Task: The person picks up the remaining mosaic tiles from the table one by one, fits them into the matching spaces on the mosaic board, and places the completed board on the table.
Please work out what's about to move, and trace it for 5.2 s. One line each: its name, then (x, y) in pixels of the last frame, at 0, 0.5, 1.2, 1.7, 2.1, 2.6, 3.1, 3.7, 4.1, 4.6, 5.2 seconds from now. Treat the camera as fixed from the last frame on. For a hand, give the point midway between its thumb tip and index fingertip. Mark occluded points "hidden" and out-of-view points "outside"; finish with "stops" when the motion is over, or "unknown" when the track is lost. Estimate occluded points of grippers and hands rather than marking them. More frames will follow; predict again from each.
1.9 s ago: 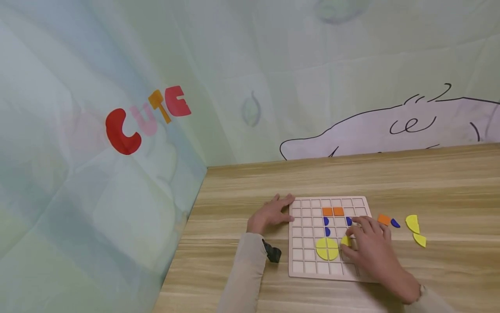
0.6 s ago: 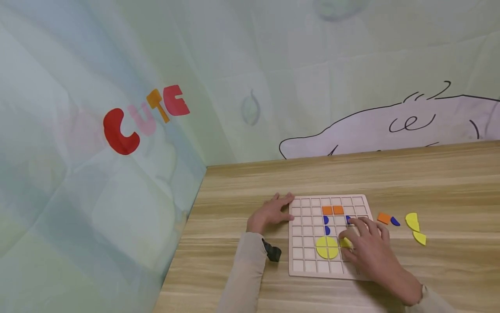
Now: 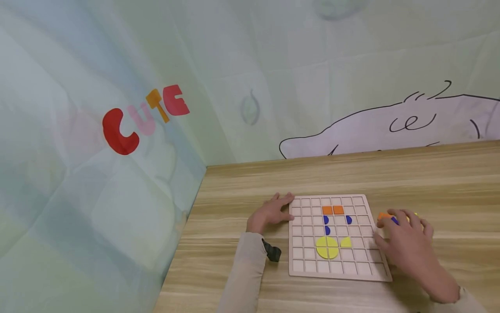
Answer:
yellow quarter-circle tile: (420, 238) (420, 238) (420, 236) (420, 235) (414, 230) (396, 231) (381, 232) (361, 241) (349, 250) stops
right hand: (364, 230) (398, 233) (411, 236) (410, 236) (403, 231) (386, 233) (371, 235) (352, 244) (339, 252) stops

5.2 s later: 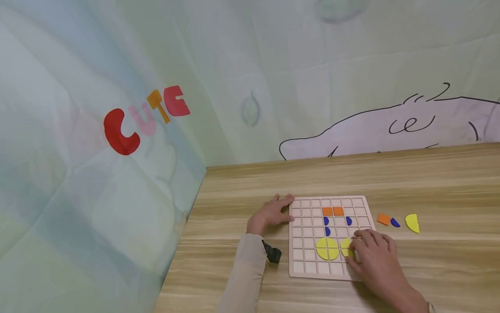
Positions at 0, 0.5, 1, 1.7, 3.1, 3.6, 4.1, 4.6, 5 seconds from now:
yellow quarter-circle tile: (414, 228) (414, 228) (414, 228) (414, 228) (412, 222) (402, 217) (386, 219) (369, 233) (362, 242)
right hand: (336, 253) (336, 253) (346, 242) (397, 225) (403, 224) (395, 219) (378, 219) (360, 233) (351, 239)

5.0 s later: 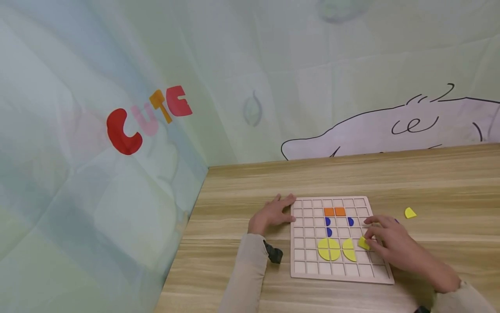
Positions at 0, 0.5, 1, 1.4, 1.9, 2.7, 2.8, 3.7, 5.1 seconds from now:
yellow quarter-circle tile: (410, 213) (410, 213) (410, 213) (410, 213) (410, 213) (410, 213) (410, 213) (409, 211) (393, 214)
right hand: (353, 240) (349, 241) (347, 242) (348, 243) (366, 224) (399, 218) (399, 219) (400, 220) (382, 213)

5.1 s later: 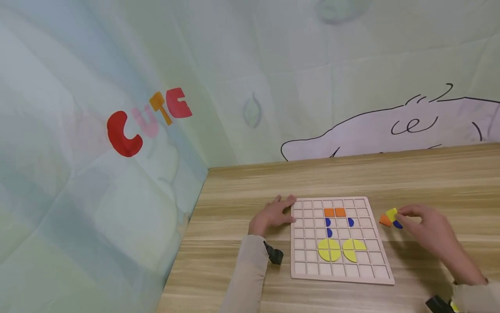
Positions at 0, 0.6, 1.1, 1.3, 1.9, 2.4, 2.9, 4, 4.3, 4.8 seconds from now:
yellow quarter-circle tile: (392, 215) (374, 233) (365, 251) (365, 256) stops
right hand: (382, 213) (364, 232) (357, 250) (356, 253) (356, 258) (353, 260) (355, 254) (385, 224) stops

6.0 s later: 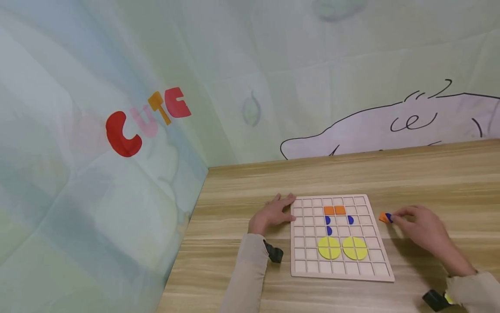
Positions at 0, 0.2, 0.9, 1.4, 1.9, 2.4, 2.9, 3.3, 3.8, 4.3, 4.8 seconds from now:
blue semicircle tile: (389, 217) (384, 216) (364, 223) (355, 230) stops
right hand: (379, 216) (373, 214) (355, 222) (348, 228) (348, 228) (349, 230) (346, 231) (346, 231) (351, 226) (364, 218) (372, 216)

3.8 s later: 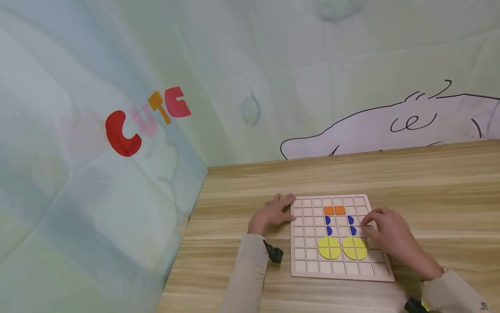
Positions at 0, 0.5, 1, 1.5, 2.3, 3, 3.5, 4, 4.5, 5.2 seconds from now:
orange square tile: (383, 218) (383, 218) (385, 218) (385, 217) (381, 213) (362, 209) (352, 209) stops
right hand: (351, 226) (364, 219) (372, 216) (373, 218) (369, 214) (350, 210) (341, 210) (340, 209) (340, 210) (353, 199)

